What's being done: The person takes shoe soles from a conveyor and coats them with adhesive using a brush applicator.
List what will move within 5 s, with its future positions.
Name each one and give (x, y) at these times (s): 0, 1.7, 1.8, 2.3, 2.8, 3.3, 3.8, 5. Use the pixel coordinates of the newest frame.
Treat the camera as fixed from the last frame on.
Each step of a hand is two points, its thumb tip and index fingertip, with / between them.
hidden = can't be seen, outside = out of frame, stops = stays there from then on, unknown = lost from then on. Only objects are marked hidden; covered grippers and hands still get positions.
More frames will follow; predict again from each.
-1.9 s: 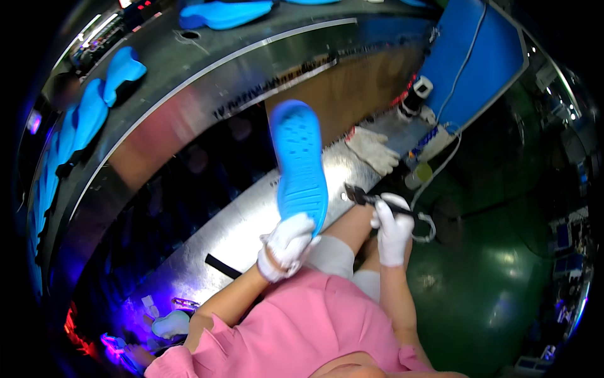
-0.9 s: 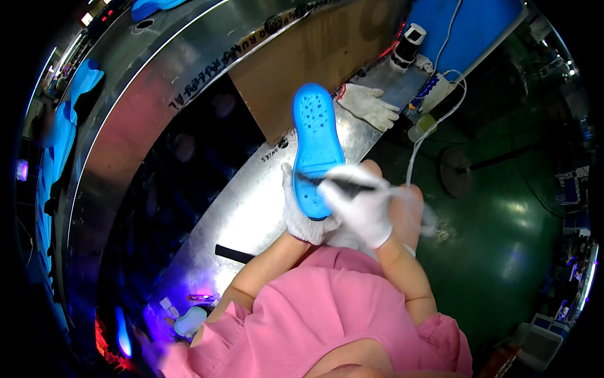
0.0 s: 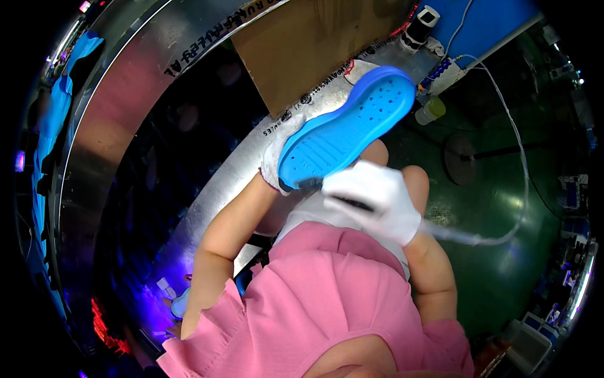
black adhesive brush applicator: (342, 198) (384, 163) (385, 154) (389, 195) (396, 173) (369, 141) (339, 186) (344, 197)
blue shoe sole: (344, 132) (345, 116) (348, 111) hidden hidden hidden hidden hidden
blue shoe sole: (83, 49) (83, 49) (83, 49) (83, 49) (103, 28) (315, 146) (313, 144) (327, 125)
right hand: (334, 202)/(331, 193) (362, 167)/(368, 155) (360, 163)/(366, 151) (385, 207)/(398, 187) (401, 179)/(398, 161) (364, 140)/(365, 139) (326, 180)/(330, 173) (329, 199)/(338, 187)

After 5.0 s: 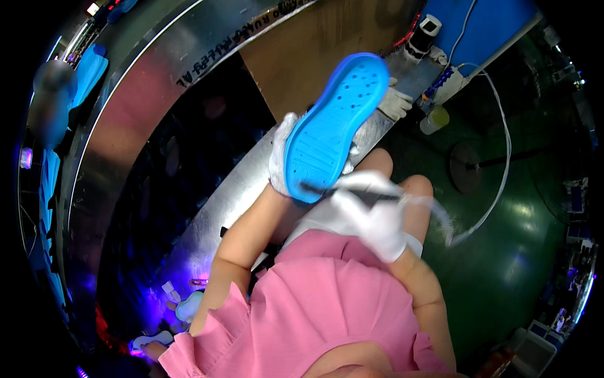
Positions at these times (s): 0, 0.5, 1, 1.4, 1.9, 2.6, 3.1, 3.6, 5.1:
black adhesive brush applicator: (349, 194) (328, 223) (346, 222) (375, 193) (383, 212) (404, 173) (365, 149) (360, 174) (332, 228)
blue shoe sole: (334, 128) (347, 162) (338, 162) (337, 145) (227, 35) outside stops
blue shoe sole: (89, 74) (89, 74) (89, 74) (89, 74) (89, 74) (105, 79) (320, 156) (326, 151) (356, 171)
left hand: (285, 113)/(343, 119) (330, 125)/(345, 136) (340, 123)/(347, 124) (321, 102)/(334, 99) (152, 36)/outside (118, 141)/(122, 128) (309, 186)/(306, 176) (300, 158)/(336, 156) (324, 149)/(340, 142)
right hand: (335, 196)/(344, 184) (332, 225)/(326, 214) (355, 220)/(345, 217) (367, 206)/(365, 197) (363, 227)/(374, 215) (401, 178)/(404, 166) (361, 148)/(363, 148) (344, 173)/(351, 167) (339, 236)/(329, 226)

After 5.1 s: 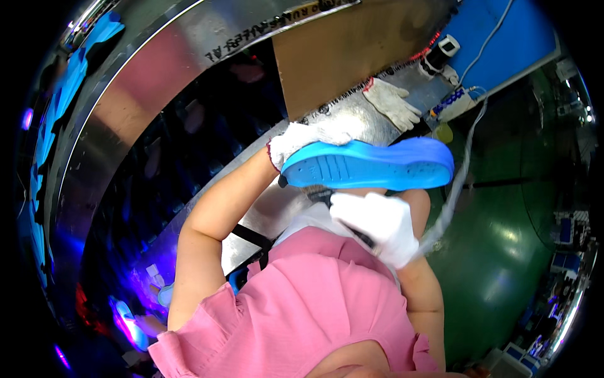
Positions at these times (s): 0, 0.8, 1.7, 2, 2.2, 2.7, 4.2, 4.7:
black adhesive brush applicator: (344, 215) (377, 222) (425, 215) (395, 191) (392, 196) (410, 174) (345, 205) (358, 196)
blue shoe sole: (368, 166) (359, 156) (295, 78) outside stops
blue shoe sole: (102, 33) (102, 33) (102, 33) (102, 33) (95, 27) (247, 105) (341, 140) (347, 136)
left hand: (346, 139)/(358, 136) (338, 124)/(357, 120) (197, 70)/(323, 57) outside (118, 30)/(103, 29) (297, 202)/(301, 198) (291, 147)/(350, 146) (290, 109)/(361, 130)
right hand: (350, 225)/(342, 213) (393, 227)/(380, 216) (419, 227)/(431, 206) (385, 196)/(397, 182) (385, 202)/(393, 187) (410, 174)/(413, 166) (338, 202)/(343, 197) (351, 201)/(354, 195)

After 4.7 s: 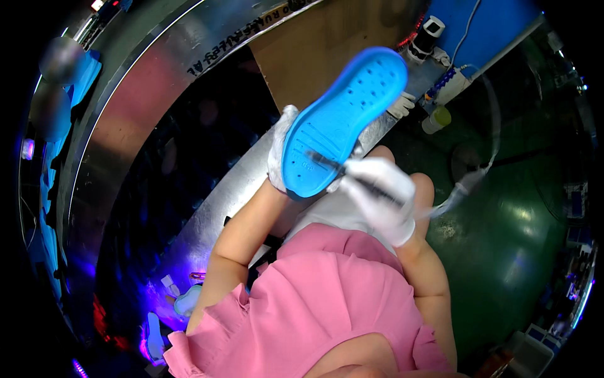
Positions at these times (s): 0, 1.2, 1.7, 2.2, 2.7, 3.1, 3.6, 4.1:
black adhesive brush applicator: (354, 175) (360, 221) (385, 184) (363, 206) (388, 186) (389, 185) (379, 162) (343, 180)
blue shoe sole: (340, 123) (339, 148) (320, 129) (149, 3) stops
blue shoe sole: (85, 76) (85, 76) (85, 76) (85, 76) (85, 76) (83, 74) (314, 158) (320, 153)
left hand: (283, 103)/(351, 115) (304, 116)/(317, 110) (270, 95)/(308, 120) (106, 50)/(169, 7) (94, 109)/(83, 96) (87, 95)/(86, 90) (321, 199)/(311, 195) (294, 155)/(329, 152)
right hand: (348, 181)/(349, 174) (356, 219)/(350, 213) (376, 200)/(374, 192) (356, 213)/(362, 202) (383, 188)/(386, 177) (383, 189)/(389, 177) (379, 162)/(382, 157) (327, 178)/(334, 173)

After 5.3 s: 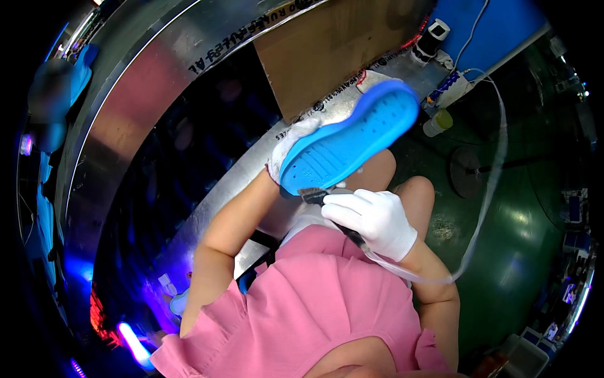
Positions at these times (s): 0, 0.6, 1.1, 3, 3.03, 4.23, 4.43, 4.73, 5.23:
black adhesive brush applicator: (337, 213) (371, 205) (386, 201) (407, 172) (403, 170) (349, 173) (386, 164) (380, 170) (347, 210)
blue shoe sole: (347, 140) (356, 155) (347, 139) (102, 12) stops
blue shoe sole: (82, 74) (82, 74) (82, 74) (298, 127) (314, 140) (342, 148) (339, 145) (337, 141) (326, 131)
left hand: (314, 112)/(357, 126) (344, 124)/(355, 129) (333, 98)/(347, 122) (321, 209)/(317, 205) (322, 208)/(318, 202) (291, 167)/(338, 160) (288, 174)/(344, 167) (279, 166)/(344, 161) (275, 142)/(333, 131)
right hand: (342, 218)/(331, 209) (356, 211)/(355, 199) (380, 208)/(375, 196) (395, 166)/(396, 161) (390, 164)/(391, 161) (342, 169)/(349, 161) (351, 174)/(360, 164) (346, 184)/(352, 172) (333, 212)/(339, 201)

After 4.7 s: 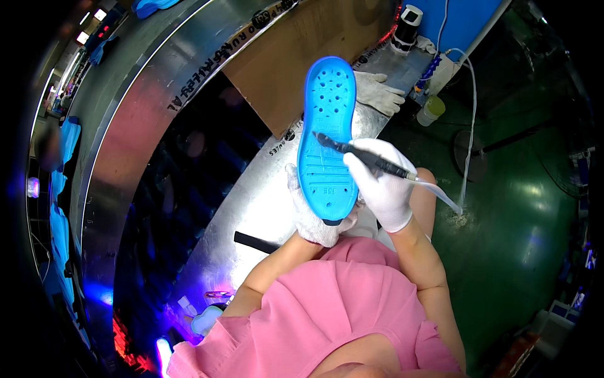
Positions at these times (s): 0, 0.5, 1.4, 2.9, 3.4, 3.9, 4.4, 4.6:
black adhesive brush applicator: (365, 157) (342, 199) (348, 201) (371, 189) (396, 170) (355, 147) (349, 177) (321, 212)
blue shoe sole: (327, 140) (316, 132) (346, 157) (116, 50) stops
blue shoe sole: (69, 139) (69, 139) (69, 139) (69, 139) (69, 175) (316, 163) (317, 161) (322, 152)
left hand: (280, 171)/(337, 157) (272, 149)/(323, 131) (317, 123)/(335, 134) (143, 97)/(154, 67) (99, 199)/(95, 187) (314, 195)/(307, 185) (291, 171)/(331, 166) (289, 169)/(337, 160)
right hand: (337, 175)/(340, 163) (330, 202)/(333, 191) (353, 210)/(343, 197) (360, 199)/(366, 184) (395, 175)/(396, 161) (348, 147)/(350, 148) (333, 184)/(336, 179) (321, 202)/(323, 194)

